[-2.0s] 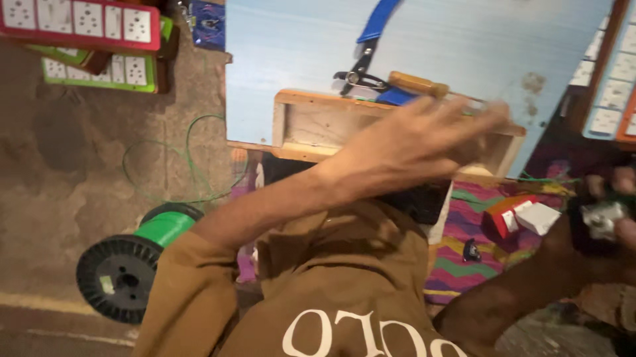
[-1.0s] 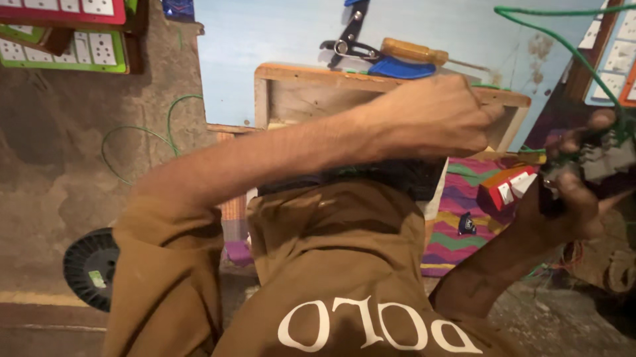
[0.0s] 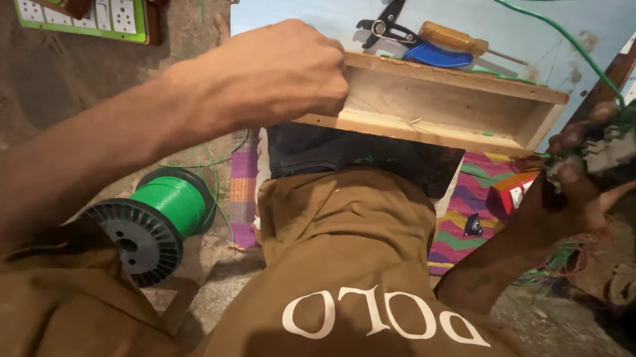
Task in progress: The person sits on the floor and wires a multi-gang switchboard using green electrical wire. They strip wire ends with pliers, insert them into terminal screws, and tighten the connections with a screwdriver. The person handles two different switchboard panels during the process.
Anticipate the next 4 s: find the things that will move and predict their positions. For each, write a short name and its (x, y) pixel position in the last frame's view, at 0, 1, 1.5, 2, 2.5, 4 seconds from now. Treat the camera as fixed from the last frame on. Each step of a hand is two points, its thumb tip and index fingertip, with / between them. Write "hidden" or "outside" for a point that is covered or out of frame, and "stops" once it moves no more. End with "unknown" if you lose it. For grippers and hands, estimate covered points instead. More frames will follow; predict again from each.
purple switchboard panel with green wiring: (601, 154) (587, 103) (583, 106) (579, 107) (497, 99) (563, 136)
pale wooden switchboard box: (427, 101) (427, 101) (427, 101) (427, 101) (427, 101) (451, 75)
left hand: (312, 90)/(298, 86) (417, 118)/(408, 121) (418, 159)/(426, 155) (434, 118)/(420, 112) (421, 102)/(411, 98) (409, 156)/(385, 62)
right hand: (560, 171)/(614, 132) (555, 196)/(598, 136) (536, 188)/(595, 125) (517, 178)/(589, 118) (480, 179)/(548, 113) (543, 141)/(584, 122)

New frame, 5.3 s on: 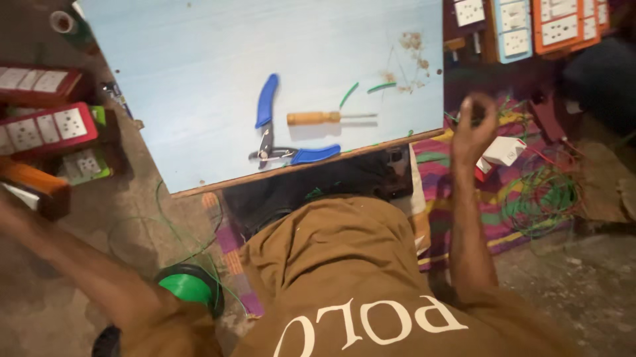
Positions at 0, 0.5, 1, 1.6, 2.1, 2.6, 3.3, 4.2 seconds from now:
light blue switchboard panel with cream back: (514, 25) outside (561, 9) (295, 90) (279, 108) (283, 104) (278, 119) (305, 128)
orange-brown wooden switchboard box: hidden outside (532, 11) (320, 123) (290, 144) (277, 147) stops
blue-handled wire stripper pliers: (272, 151) (272, 151) (278, 79) (277, 73) stops
amber-handled screwdriver: (326, 117) (326, 117) (325, 69) (330, 48) stops
right hand: (466, 91)/(475, 88) (495, 25)/outside (510, 112)/(547, 64) (296, 197)/(287, 140) (343, 128)/(358, 65) (266, 203)/(259, 175) (459, 130)/(448, 127) (385, 182)/(380, 182)

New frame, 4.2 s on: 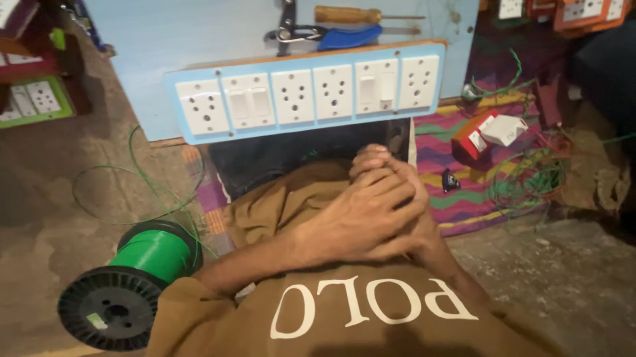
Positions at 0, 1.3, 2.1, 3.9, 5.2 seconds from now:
light blue switchboard panel with cream back: (306, 95) (294, 29) (300, 88) (313, 84) (313, 84)
blue-handled wire stripper pliers: (293, 34) (293, 34) (293, 34) (293, 34) (453, 22)
long green electrical wire: (191, 196) (191, 196) (191, 196) (179, 202) (338, 186)
left hand: (422, 245)/(420, 204) (165, 14)/(123, 10) (170, 67)/(179, 57) (182, 223)/(165, 220) (316, 199)/(313, 201)
right hand: (387, 159)/(383, 158) (468, 6)/(456, 2) (410, 49)/(395, 35) (430, 53)/(412, 51) (358, 27)/(362, 11)

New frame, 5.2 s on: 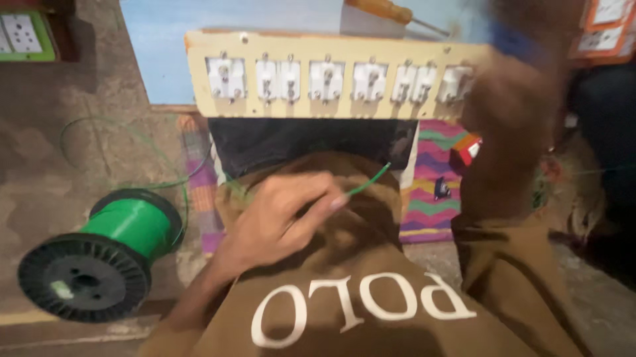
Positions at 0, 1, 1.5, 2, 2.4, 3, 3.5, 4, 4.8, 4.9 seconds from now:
blue-handled wire stripper pliers: (512, 42) (397, 173) (382, 180) (396, 20) (366, 5) stops
amber-handled screwdriver: (393, 12) (393, 12) (393, 12) (393, 12) (393, 12) (393, 12) (393, 12) (393, 12) (393, 12) (371, 34)
long green electrical wire: (360, 187) (258, 168) (245, 158) (213, 176) (218, 184) (266, 155) (273, 162) (281, 157) (137, 196) (135, 196)
left hand: (341, 198)/(336, 199) (355, 193)/(344, 164) (351, 177)/(307, 180) (298, 127)/(308, 134) (340, 143)/(351, 155) (400, 161)/(389, 159) (405, 190)/(356, 178) (386, 173)/(391, 166) (288, 131)/(293, 100) (276, 109)/(269, 92)
right hand: (416, 28)/(421, 14) (379, 184)/(394, 160) (367, 225)/(350, 171) (359, 82)/outside (401, 117)/(372, 105) (412, 147)/(426, 142) (529, 115)/(579, 86) (422, 125)/(451, 129) (398, 12)/(424, 34) (372, 30)/(377, 22)

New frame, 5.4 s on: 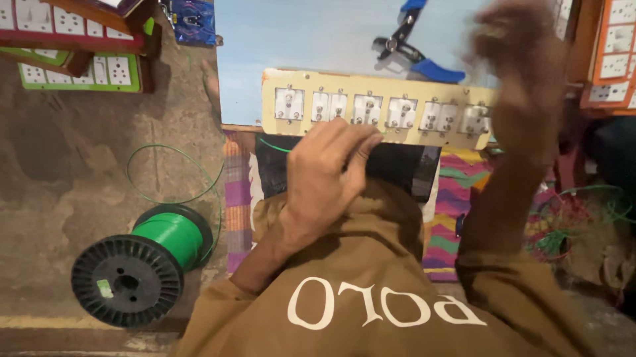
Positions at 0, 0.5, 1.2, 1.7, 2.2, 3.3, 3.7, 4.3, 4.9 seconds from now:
amber-handled screwdriver: (489, 35) (511, 154) (471, 131) (479, 137) (509, 152) (515, 146) (506, 145) (484, 135) (481, 141)
long green electrical wire: (281, 150) (275, 139) (270, 133) (278, 132) (289, 131) (295, 130) stops
left hand: (376, 137)/(372, 130) (364, 125)/(377, 111) (367, 121)/(364, 109) (375, 121)/(371, 108) (384, 127)/(389, 115) (380, 115)/(384, 97) (378, 115)/(384, 99) (390, 115)/(386, 103) (403, 119)/(399, 109)
right hand: (487, 45)/(477, 21) (473, 118)/(480, 122) (438, 113)/(450, 113) (445, 112)/(449, 103) (457, 116)/(464, 100) (475, 123)/(480, 123) (465, 118)/(471, 118) (448, 119)/(447, 110) (451, 116)/(454, 100)

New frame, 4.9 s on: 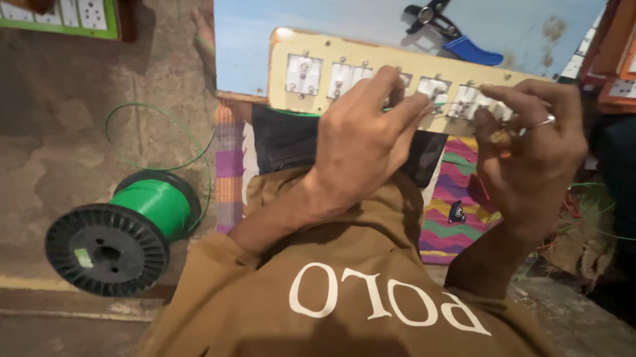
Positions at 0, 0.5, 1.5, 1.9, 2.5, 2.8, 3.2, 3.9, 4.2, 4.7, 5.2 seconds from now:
amber-handled screwdriver: (500, 139) (493, 131) (478, 133) (514, 142) (496, 142) (507, 145) (492, 140) (560, 117) (547, 125) (559, 130) (528, 131)
long green electrical wire: (303, 115) (312, 117) (339, 118) (343, 117) (346, 115) (348, 114) stops
left hand: (430, 112)/(427, 101) (437, 108)/(429, 100) (442, 125)/(451, 100) (431, 127)/(464, 94) (435, 124)/(467, 97) (445, 121)/(477, 95) (450, 117)/(474, 90) (443, 122)/(475, 96) (452, 123)/(489, 94) (490, 117)/(489, 102) (486, 117)/(492, 102)
right hand: (478, 112)/(487, 94) (478, 115)/(484, 107) (472, 111)/(485, 106) (481, 111)/(504, 108) (493, 110)/(497, 105) (500, 108)/(503, 97) (499, 110)/(497, 106) (584, 143)/(592, 82) (569, 152)/(618, 116) (569, 145)/(604, 128) (546, 144)/(588, 134)

